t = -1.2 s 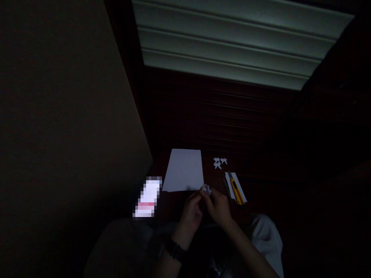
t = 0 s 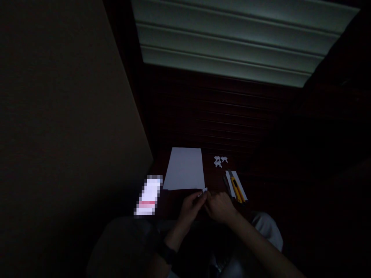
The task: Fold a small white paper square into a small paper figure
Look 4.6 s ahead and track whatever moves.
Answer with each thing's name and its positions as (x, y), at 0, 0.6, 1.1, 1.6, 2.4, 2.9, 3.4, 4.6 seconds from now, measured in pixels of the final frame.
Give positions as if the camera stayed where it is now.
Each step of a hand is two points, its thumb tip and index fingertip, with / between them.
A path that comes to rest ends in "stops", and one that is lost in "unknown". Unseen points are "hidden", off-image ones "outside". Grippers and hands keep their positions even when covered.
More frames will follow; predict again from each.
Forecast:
small folded white paper figure: (205, 192) (204, 194) (203, 197) (203, 197) (202, 200) (202, 202) (202, 199) (199, 197)
dark pen: (226, 184) (226, 184) (226, 184) (226, 184) (226, 184) (224, 180) (220, 187) (215, 194)
left hand: (205, 197)/(206, 193) (204, 200)/(206, 195) (204, 203)/(201, 200) (204, 202)/(199, 197) (206, 207)/(203, 191) (203, 203)/(200, 194) (201, 201)/(201, 193) (200, 208)/(207, 203)
right hand: (206, 201)/(207, 199) (207, 194)/(205, 194) (205, 196)/(205, 199) (205, 195)/(206, 200) (206, 197)/(205, 202) (228, 185)/(226, 179) (221, 184)/(217, 182) (208, 193)/(209, 197)

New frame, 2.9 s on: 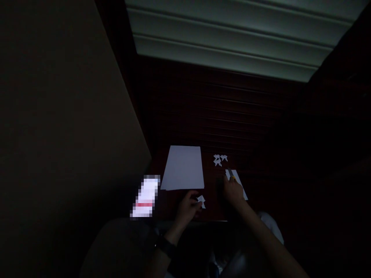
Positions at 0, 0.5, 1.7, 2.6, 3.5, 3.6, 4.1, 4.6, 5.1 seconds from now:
dark pen: (224, 179) (220, 187) (215, 194) stops
left hand: (203, 203)/(199, 194) (200, 201)/(201, 193) (199, 208)/(206, 203) stops
right hand: (228, 184)/(226, 178) (221, 184)/(217, 181) (208, 193)/(209, 197) (208, 193)/(208, 198) (207, 194)/(208, 199) (207, 194)/(208, 198) (207, 194)/(208, 198) (208, 194)/(208, 199) (208, 191)/(208, 193)

